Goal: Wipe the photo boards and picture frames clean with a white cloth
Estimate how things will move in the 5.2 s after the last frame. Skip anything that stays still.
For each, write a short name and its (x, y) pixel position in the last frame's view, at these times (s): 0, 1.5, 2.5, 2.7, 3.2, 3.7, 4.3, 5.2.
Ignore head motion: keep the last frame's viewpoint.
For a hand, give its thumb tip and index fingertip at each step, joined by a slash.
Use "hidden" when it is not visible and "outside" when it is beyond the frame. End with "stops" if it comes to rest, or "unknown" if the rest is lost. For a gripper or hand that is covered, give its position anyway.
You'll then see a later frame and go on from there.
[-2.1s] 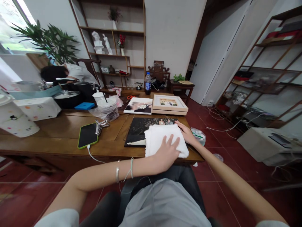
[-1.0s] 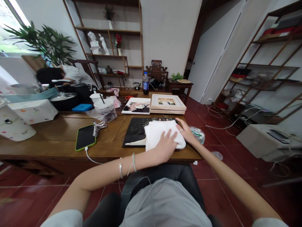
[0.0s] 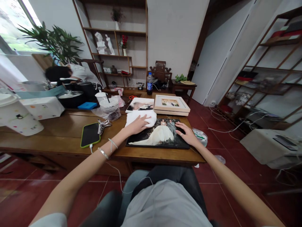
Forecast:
white folded cloth: (141, 120) (140, 134) (144, 124) (146, 139) (150, 127) (150, 126) (153, 129) (160, 146)
left hand: (147, 127)/(149, 128) (144, 147)/(149, 149) (152, 133)/(154, 134) (153, 152)/(155, 153) (158, 136)/(160, 137) (158, 134)/(160, 135) (160, 140)/(163, 140) (168, 161)/(170, 160)

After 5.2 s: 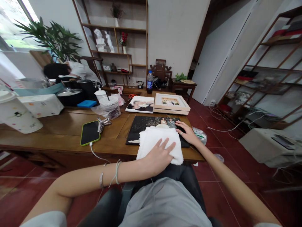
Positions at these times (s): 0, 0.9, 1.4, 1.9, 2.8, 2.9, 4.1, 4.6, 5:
white folded cloth: (160, 144) (163, 130) (163, 136) (165, 120) (162, 135) (155, 128) (136, 119) (134, 129) (136, 141)
left hand: (168, 159)/(170, 158) (172, 142)/(173, 141) (173, 148)/(174, 146) (174, 128)/(176, 127) (171, 146)/(171, 146) (165, 135)/(164, 136) (146, 125)/(147, 126) (142, 137)/(145, 137) (144, 154)/(147, 156)
right hand: (176, 129)/(173, 124) (179, 128)/(174, 125) (179, 128)/(174, 124) (181, 125)/(179, 118) (178, 127)/(173, 124) stops

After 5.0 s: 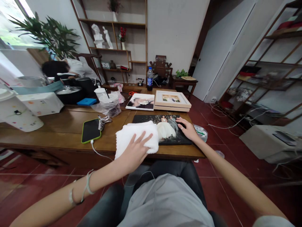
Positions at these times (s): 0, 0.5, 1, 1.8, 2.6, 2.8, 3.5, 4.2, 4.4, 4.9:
white folded cloth: (137, 139) (134, 116) (147, 136) (142, 115) (153, 123) (150, 116) (159, 135) (160, 124) (161, 137) (159, 119)
left hand: (146, 151)/(148, 153) (145, 120)/(145, 119) (151, 151)/(154, 152) (151, 121)/(152, 121) (158, 132)/(161, 133) (160, 123)/(161, 123) (166, 149)/(169, 148) (169, 134)/(171, 134) (170, 152)/(170, 151) (169, 128)/(170, 127)

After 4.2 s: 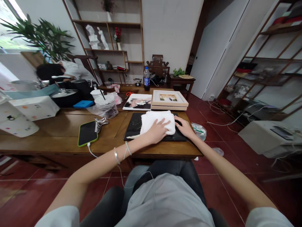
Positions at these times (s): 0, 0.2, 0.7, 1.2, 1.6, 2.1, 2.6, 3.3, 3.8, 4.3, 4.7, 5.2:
white folded cloth: (158, 124) (159, 137) (156, 119) (164, 135) (158, 126) (164, 113) (151, 123) (153, 117) (156, 135) (150, 116) (150, 124) (147, 127)
left hand: (166, 134)/(168, 133) (167, 152)/(167, 151) (166, 127)/(168, 126) (175, 147)/(175, 146) (166, 136)/(169, 136) (177, 117)/(175, 119) (159, 131)/(160, 131) (164, 124)/(163, 123) (165, 149)/(166, 148) (160, 124)/(160, 125) (158, 135)/(160, 137) (154, 138)/(156, 139)

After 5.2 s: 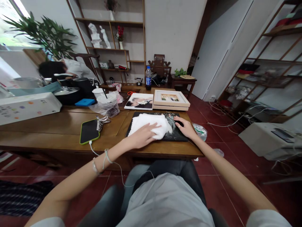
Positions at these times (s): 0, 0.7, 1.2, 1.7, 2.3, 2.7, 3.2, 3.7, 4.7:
white folded cloth: (149, 127) (142, 125) (141, 124) (140, 114) (138, 130) (137, 112) (133, 137) (139, 118) (145, 127)
left hand: (156, 138)/(158, 139) (149, 135)/(151, 137) (149, 135)/(149, 135) (146, 122)/(147, 123) (144, 142)/(144, 145) (145, 118)/(144, 120) (139, 150)/(138, 155) (147, 126)/(143, 129) (152, 138)/(153, 140)

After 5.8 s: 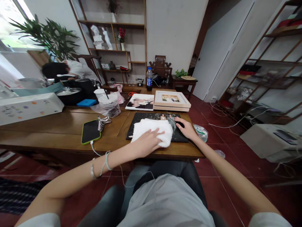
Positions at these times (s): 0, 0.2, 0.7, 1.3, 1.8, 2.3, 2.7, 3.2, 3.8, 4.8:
white folded cloth: (152, 133) (154, 122) (155, 121) (158, 125) (160, 125) (164, 136) (159, 117) (166, 139) (159, 115) (139, 114)
left hand: (161, 145)/(161, 147) (162, 130)/(162, 131) (164, 130)/(164, 130) (167, 134)/(168, 134) (170, 135)/(171, 133) (173, 150)/(174, 148) (171, 124)/(171, 123) (176, 155)/(176, 153) (172, 121)/(168, 122) (148, 121)/(146, 123)

